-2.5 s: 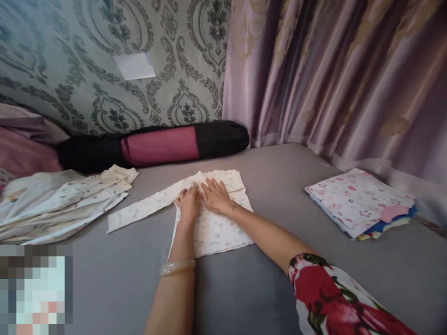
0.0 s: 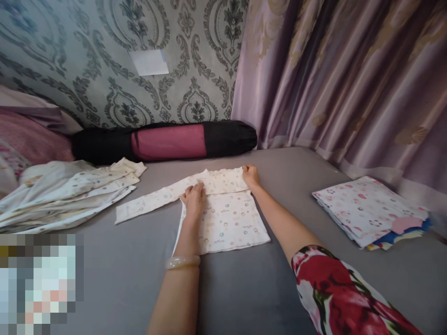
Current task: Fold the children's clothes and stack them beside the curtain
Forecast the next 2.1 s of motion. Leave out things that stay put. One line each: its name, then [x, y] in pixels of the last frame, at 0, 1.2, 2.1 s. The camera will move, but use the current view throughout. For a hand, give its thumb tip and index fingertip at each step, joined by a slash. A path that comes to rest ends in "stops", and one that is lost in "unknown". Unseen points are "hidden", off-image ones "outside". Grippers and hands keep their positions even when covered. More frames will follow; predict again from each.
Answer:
left hand: [203, 190]/[204, 185] [212, 193]/[206, 185] [226, 201]/[222, 191]
right hand: [244, 168]/[243, 170] [214, 184]/[215, 176] [250, 183]/[247, 180]

